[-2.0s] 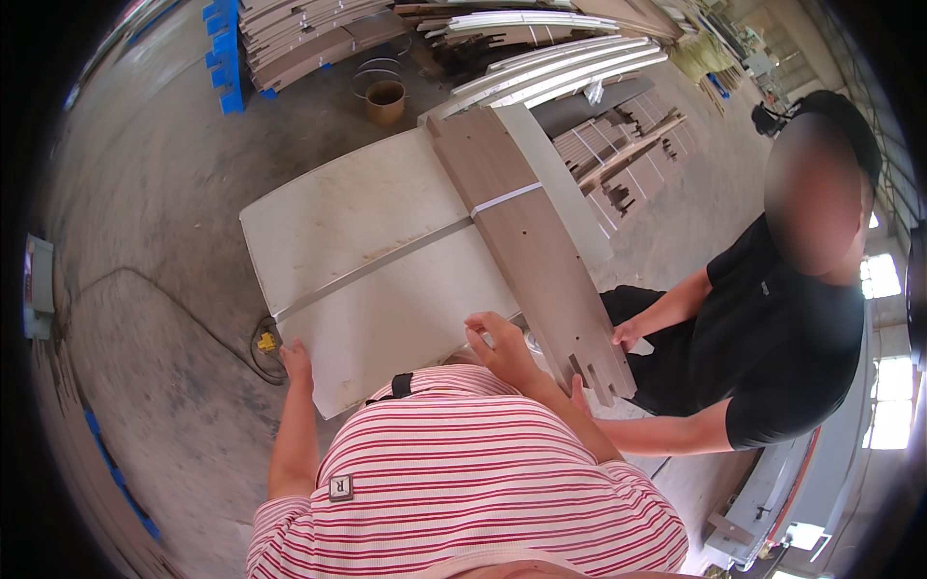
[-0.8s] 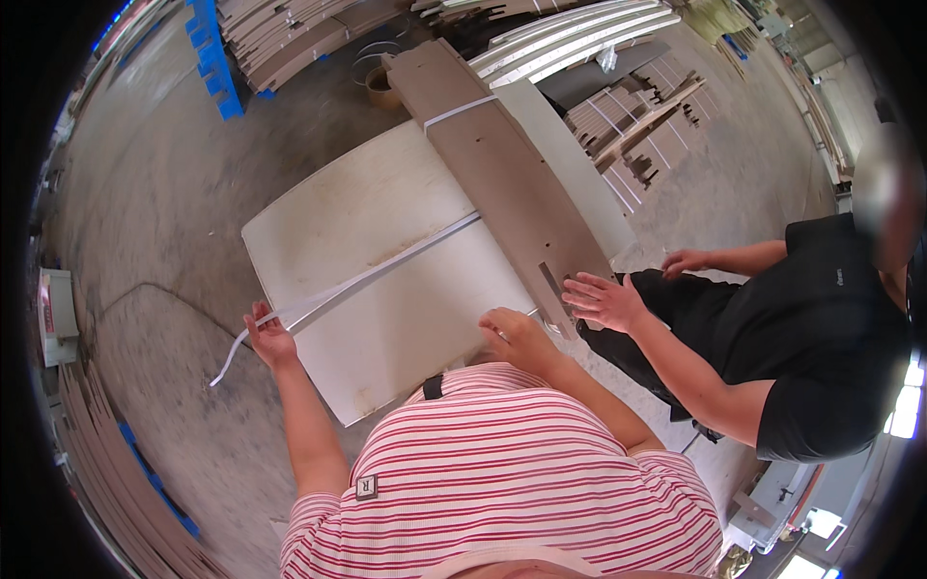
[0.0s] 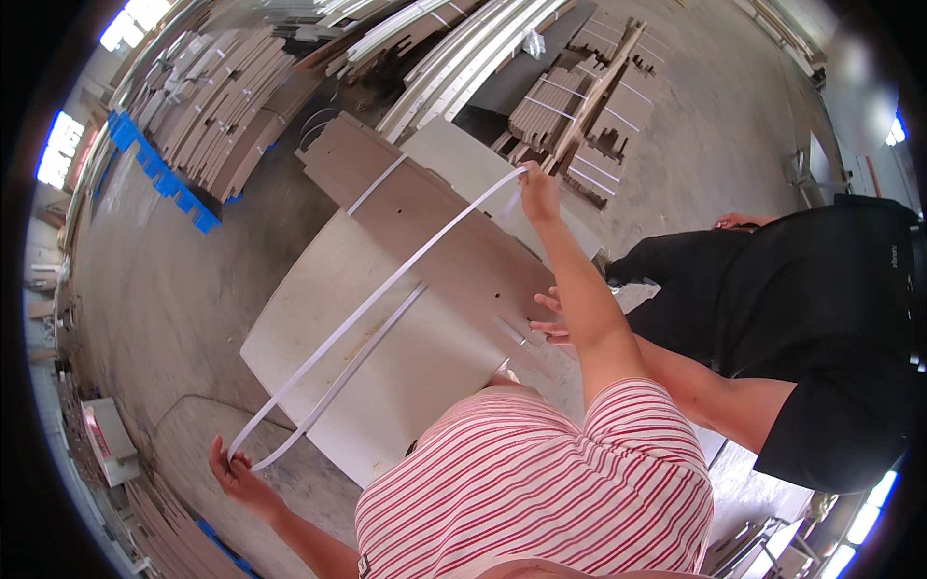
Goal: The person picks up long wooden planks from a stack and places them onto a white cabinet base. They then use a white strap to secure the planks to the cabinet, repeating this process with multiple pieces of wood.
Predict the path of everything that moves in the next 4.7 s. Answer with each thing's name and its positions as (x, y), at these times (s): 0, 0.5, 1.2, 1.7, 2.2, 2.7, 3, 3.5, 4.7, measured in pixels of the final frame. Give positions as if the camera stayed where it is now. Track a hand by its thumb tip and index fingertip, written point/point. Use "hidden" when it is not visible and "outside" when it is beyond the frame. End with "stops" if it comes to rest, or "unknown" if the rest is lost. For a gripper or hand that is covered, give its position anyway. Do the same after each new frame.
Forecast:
white plastic strap: (362, 307) (351, 248) (375, 262) (441, 296) hidden hidden hidden hidden hidden
left hand: (232, 458)/(217, 437) (229, 451)/(213, 425) (384, 379)/(371, 352) (490, 488)/(506, 471) (509, 547)/(529, 537) (506, 539)/(515, 532) (494, 529)/(498, 520) (495, 529)/(497, 519) outside
right hand: (520, 172)/(517, 169) (489, 198)/(488, 194) (529, 399)/(534, 390) (545, 516)/(549, 511) (517, 574)/(520, 571) (470, 566)/(470, 564) outside outside outside

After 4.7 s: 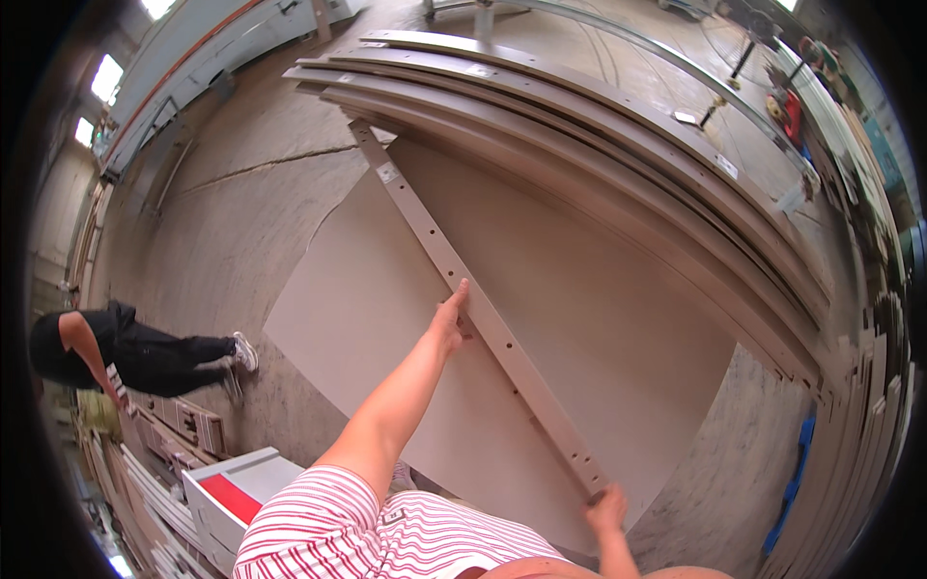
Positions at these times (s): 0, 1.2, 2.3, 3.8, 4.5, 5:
bunch of brown wooden planks: (479, 311) (253, 461) (234, 522) (228, 542) (219, 529) (216, 521)
left hand: (464, 286)/(461, 302) (223, 486)/(235, 477) (220, 521)/(229, 511) (220, 527)/(227, 524) (229, 526)/(237, 532) (234, 522)/(235, 531)
right hand: (585, 507)/(599, 497) (510, 455)/(503, 433) (207, 321)/(209, 326) (241, 474)/(247, 467) (219, 480)/(199, 471) (212, 471)/(193, 468)

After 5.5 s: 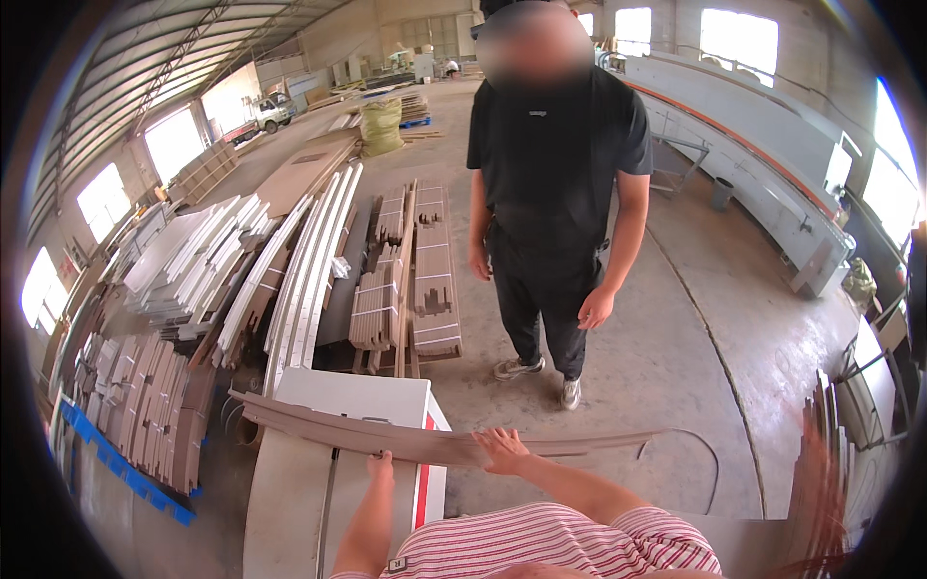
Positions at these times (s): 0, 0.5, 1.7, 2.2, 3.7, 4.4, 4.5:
bunch of brown wooden planks: (417, 444) (497, 463) hidden hidden hidden hidden hidden
left hand: (392, 453)/(378, 447) (432, 493)/(415, 478) outside outside unknown
right hand: (489, 466)/(479, 432) (568, 483)/(577, 456) outside outside unknown

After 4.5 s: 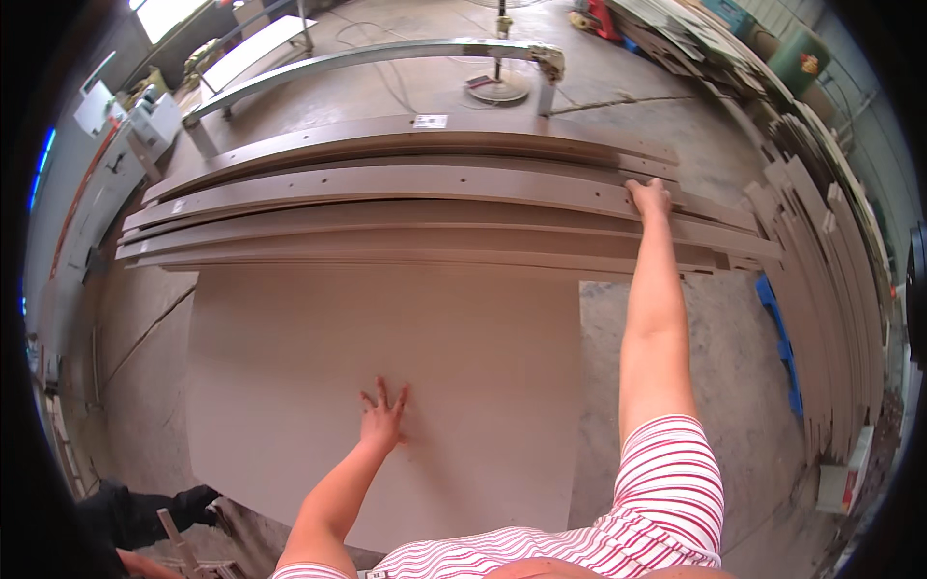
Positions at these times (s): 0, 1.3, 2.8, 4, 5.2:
pair of long brown wooden planks: (423, 181) (275, 298) (291, 570) outside outside
left hand: (403, 444)/(404, 386) (317, 369)/(342, 356) outside outside outside
right hand: (628, 183)/(650, 184) (566, 487)/(570, 448) (440, 499)/(424, 482) (200, 527)/(196, 533) (170, 505)/(171, 509)

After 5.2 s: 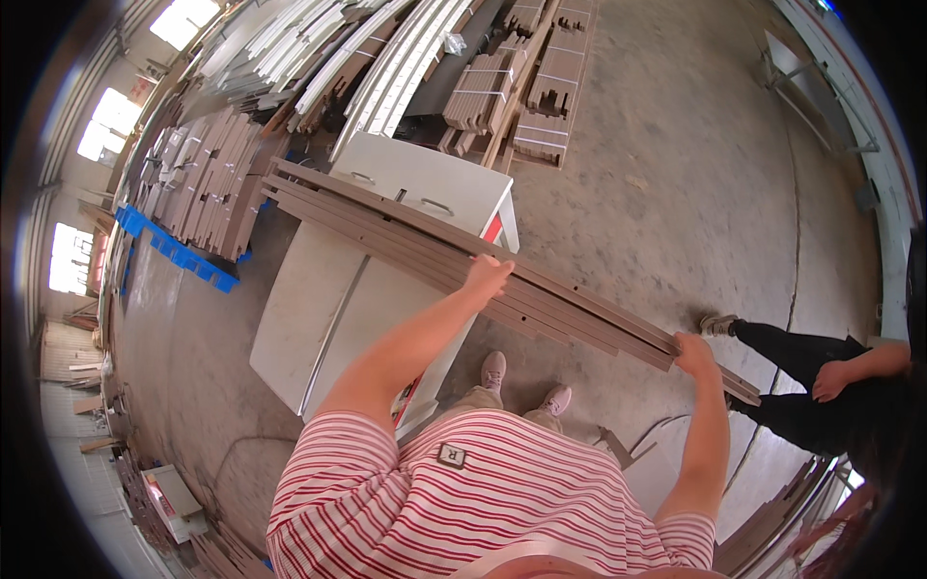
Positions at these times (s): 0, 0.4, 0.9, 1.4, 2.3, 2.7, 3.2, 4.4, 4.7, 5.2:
pair of long brown wooden planks: (504, 263) (525, 270) (567, 303) (524, 262) stops
left hand: (509, 267)/(500, 264) (456, 311)/(460, 252) (444, 290)/(468, 238) (439, 289)/(461, 237) (456, 307)/(444, 264) (445, 340)/(427, 314) (458, 312)/(455, 305) (440, 349)/(440, 349) (426, 335)/(426, 333) (412, 325)/(413, 316)
right hand: (681, 358)/(678, 341) (681, 348)/(676, 335) (661, 347)/(659, 334) (618, 396)/(625, 374) (603, 384)/(610, 363) (564, 379)/(564, 358) (555, 390)/(552, 373) (549, 396)/(549, 377) (528, 356)/(537, 317) (478, 311)/(483, 238)

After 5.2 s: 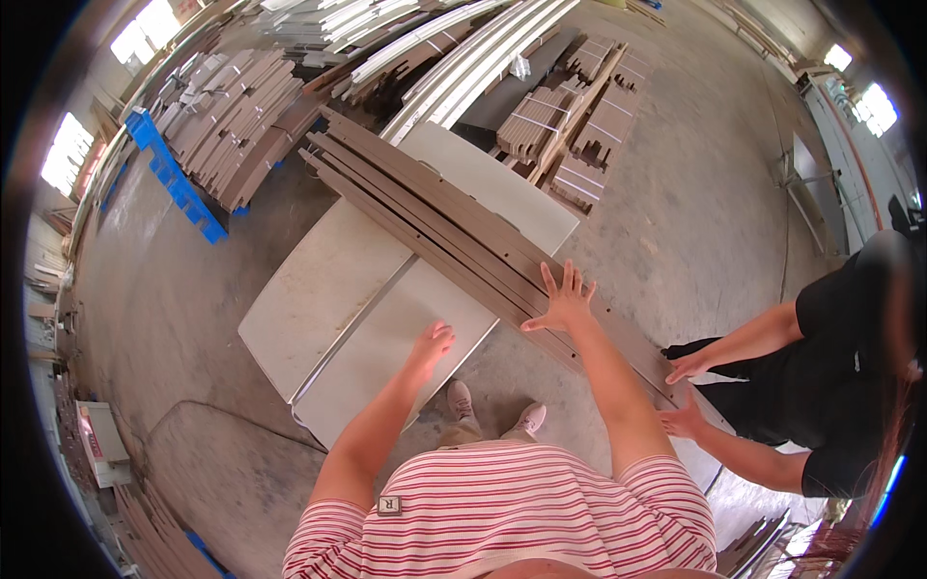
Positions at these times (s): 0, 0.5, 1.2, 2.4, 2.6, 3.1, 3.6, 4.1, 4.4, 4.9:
white plastic strap: (338, 340) (338, 340) (338, 340) (339, 269) (365, 255) (367, 233) (341, 261) (362, 245) (404, 240) (441, 219)
left hand: (450, 330)/(446, 322) (461, 276)/(455, 268) (468, 317)/(465, 308) (255, 371)/(247, 345) (236, 391)/(227, 368) (186, 397)/(176, 380) (183, 404)/(176, 387) (249, 354)/(239, 331) (343, 294)/(337, 270) (389, 323)/(378, 299)

